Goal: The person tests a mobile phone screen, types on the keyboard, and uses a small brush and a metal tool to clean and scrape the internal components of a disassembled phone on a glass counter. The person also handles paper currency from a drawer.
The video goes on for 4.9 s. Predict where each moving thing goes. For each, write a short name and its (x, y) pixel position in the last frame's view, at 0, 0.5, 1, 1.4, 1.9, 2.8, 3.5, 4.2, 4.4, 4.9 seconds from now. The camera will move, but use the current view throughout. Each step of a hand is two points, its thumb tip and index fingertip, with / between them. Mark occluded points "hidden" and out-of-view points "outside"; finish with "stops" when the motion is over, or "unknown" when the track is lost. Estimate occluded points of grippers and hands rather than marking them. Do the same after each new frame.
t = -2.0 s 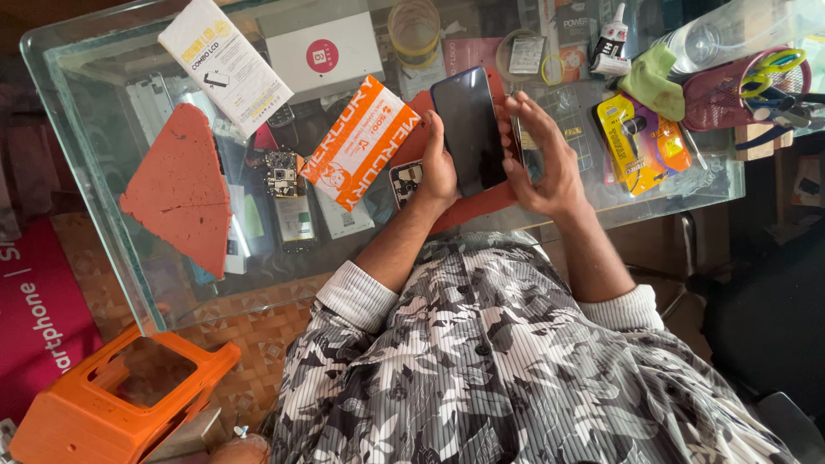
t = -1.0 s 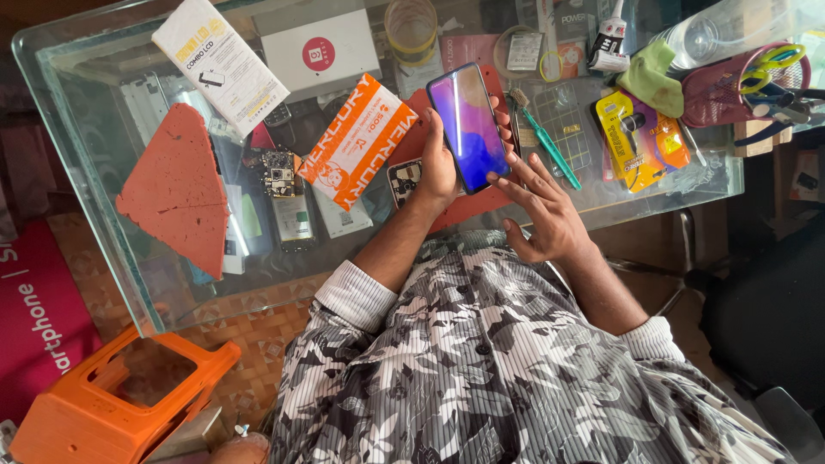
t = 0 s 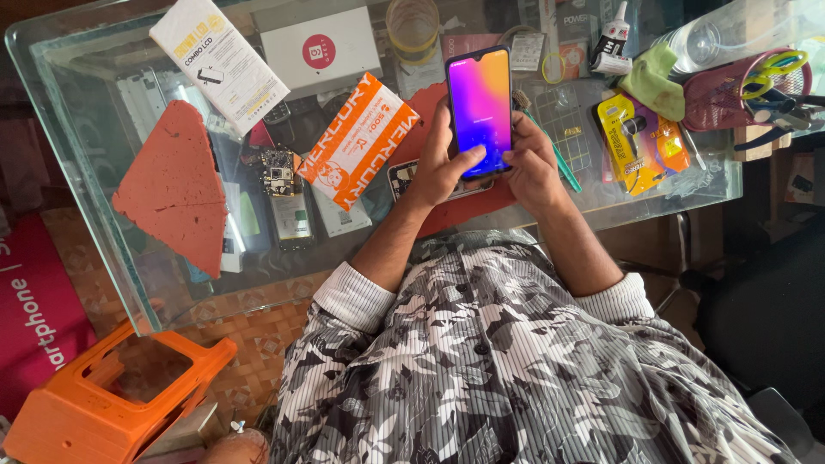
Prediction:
blue smartphone: (481, 112) (477, 115) (480, 118) (480, 118) (480, 119) (477, 123) (488, 145) (492, 155) (490, 157) (488, 162)
left hand: (480, 150)/(466, 92) (479, 149)/(462, 92) (475, 157)/(467, 90) (462, 145)/(465, 90) (469, 148)/(465, 88) (475, 149)/(461, 95) (448, 132)/(481, 97) (460, 129)/(494, 103) stops
right hand: (506, 155)/(495, 121) (494, 157)/(489, 122) (501, 154)/(491, 122) (479, 175)/(487, 119) (480, 176)/(488, 121) (483, 171)/(488, 122) (495, 153)/(488, 120) (498, 163)/(486, 124) (500, 174)/(484, 129) (501, 172)/(479, 134)

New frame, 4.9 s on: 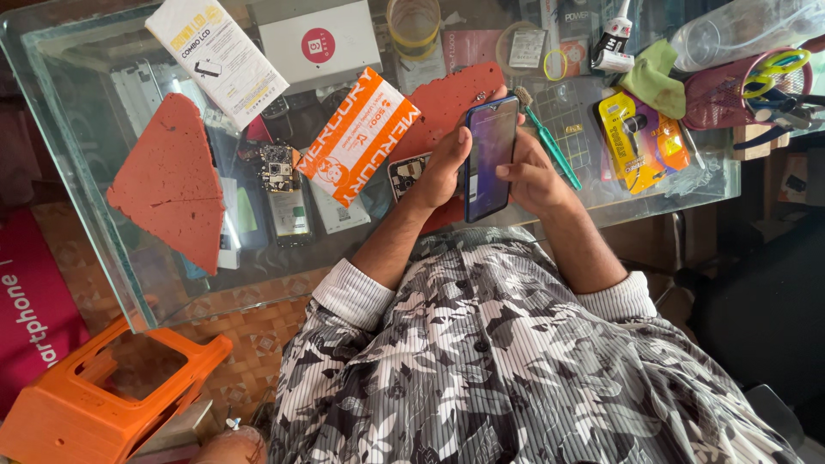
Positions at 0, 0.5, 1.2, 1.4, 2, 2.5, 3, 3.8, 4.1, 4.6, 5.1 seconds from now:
blue smartphone: (490, 159) (490, 159) (479, 146) (479, 145) (478, 144) (480, 145) (481, 148) (523, 90) (524, 92) stops
left hand: (463, 128)/(498, 93) (464, 128)/(499, 95) (449, 127)/(476, 78) (444, 122)/(474, 77) (442, 123)/(476, 80) (448, 128)/(476, 78) (452, 132)/(475, 81) (431, 135)/(430, 130) stops
right hand: (503, 169)/(480, 130) (532, 121)/(484, 117) (511, 141)/(484, 129) (493, 156)/(479, 130) (506, 155)/(487, 130) (502, 168)/(481, 121) (521, 158)/(482, 121) (563, 109)/(519, 71) (568, 108)/(518, 72) (566, 109)/(521, 72) (563, 114)/(516, 73)

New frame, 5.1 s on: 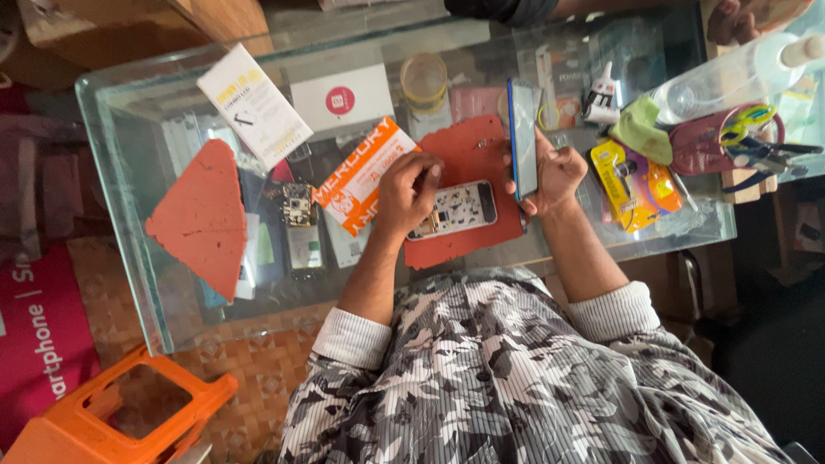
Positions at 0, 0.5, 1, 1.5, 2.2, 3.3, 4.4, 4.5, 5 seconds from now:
blue smartphone: (522, 139) (519, 138) (546, 137) (552, 149) (550, 156) (524, 147) (515, 154) stops
left hand: (436, 167)/(438, 166) (438, 168)/(438, 168) (438, 167)/(440, 167) (466, 177)/(471, 152) (509, 215)/(515, 169) (490, 213)/(487, 143) (494, 198)/(478, 144) (490, 211)/(478, 147) (486, 224)/(482, 147)
right hand: (559, 154)/(516, 119) (556, 154)/(512, 120) (565, 165)/(552, 114) (568, 182)/(565, 121) (561, 174)/(543, 137) (525, 195)/(533, 138) (534, 207)/(531, 146) (537, 206)/(531, 146) (539, 199)/(531, 148)

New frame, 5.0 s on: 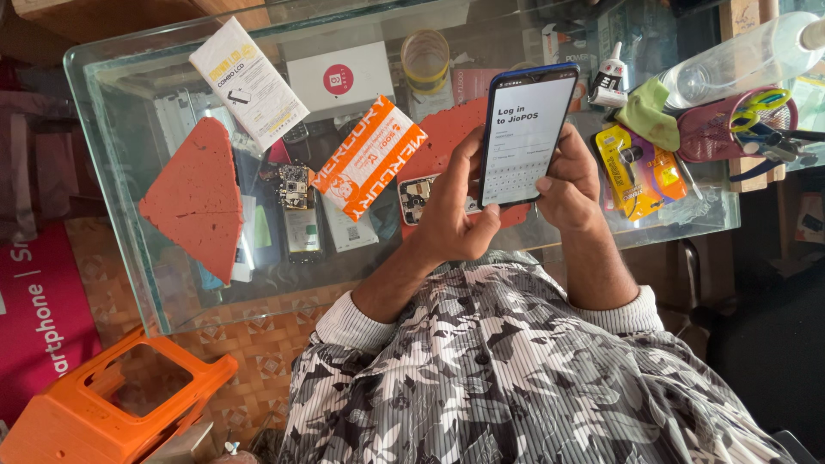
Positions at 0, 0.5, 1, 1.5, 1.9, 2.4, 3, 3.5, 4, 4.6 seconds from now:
blue smartphone: (526, 135) (527, 135) (526, 135) (530, 135) (538, 136) (543, 136) (539, 136) (524, 135) (527, 132) (552, 89)
left hand: (488, 208)/(485, 127) (490, 209)/(486, 126) (493, 211)/(483, 128) (497, 215)/(491, 133) (498, 191)/(499, 129) (509, 192)/(509, 136) (502, 192)/(500, 134) (484, 179)/(483, 124) (485, 176)/(486, 120) (455, 170)/(449, 144)
right hand: (543, 183)/(537, 129) (543, 183)/(538, 127) (537, 186)/(536, 126) (532, 181)/(537, 121) (534, 179)/(543, 120) (529, 179)/(546, 119) (562, 178)/(545, 120) (560, 196)/(532, 122) (568, 178)/(532, 125) (599, 81)/(562, 73)

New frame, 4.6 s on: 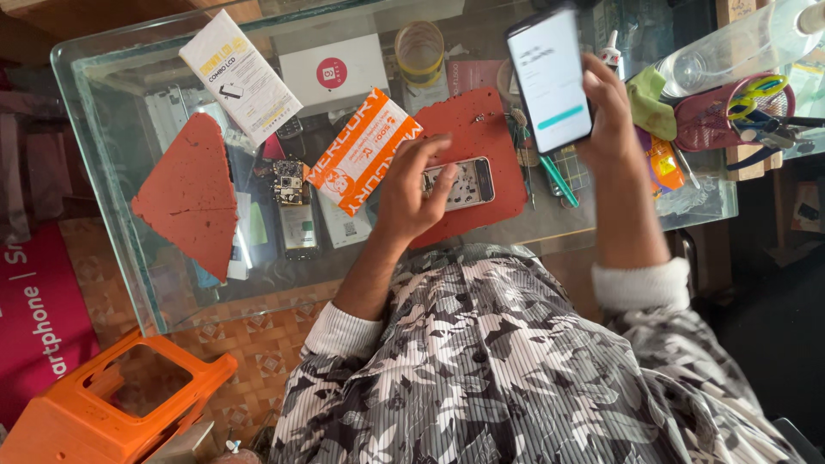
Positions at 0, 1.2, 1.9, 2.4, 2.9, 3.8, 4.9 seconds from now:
blue smartphone: (550, 80) (538, 4) (550, 8) (530, 63) stops
left hand: (453, 166)/(446, 140) (529, 66)/(489, 27) (562, 74)/(513, 45) (492, 80)/(453, 42) (406, 193)/(388, 162) (403, 188)/(383, 159) (433, 220)/(400, 159)

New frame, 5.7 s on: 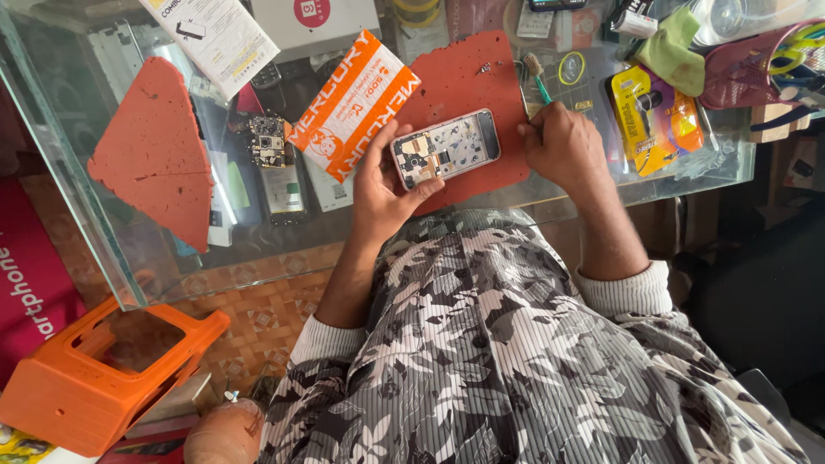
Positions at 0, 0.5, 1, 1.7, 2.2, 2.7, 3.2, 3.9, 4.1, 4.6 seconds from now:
thin black metal tool: (543, 134) (543, 134) (543, 134) (530, 93) (534, 158) (519, 158) (519, 156) (521, 156) (521, 155) hidden
green toothbrush: (541, 86) (541, 86) (541, 86) (541, 86) (541, 86) (541, 86) (541, 86) (541, 86) (541, 86) (559, 106)
left hand: (437, 181)/(397, 123) (448, 185)/(412, 121) (451, 188)/(413, 123) (439, 184)/(394, 113) (450, 190)/(406, 118) (448, 181)/(402, 122) stops
right hand: (523, 128)/(540, 126) (587, 21)/(589, 14) (614, 5)/outside (527, 109)/(540, 107) (504, 132)/(496, 127) (493, 134)/(489, 128) (492, 133)/(490, 126) (489, 130)/(486, 124) (490, 126)/(487, 124) (560, 120)/(573, 105)

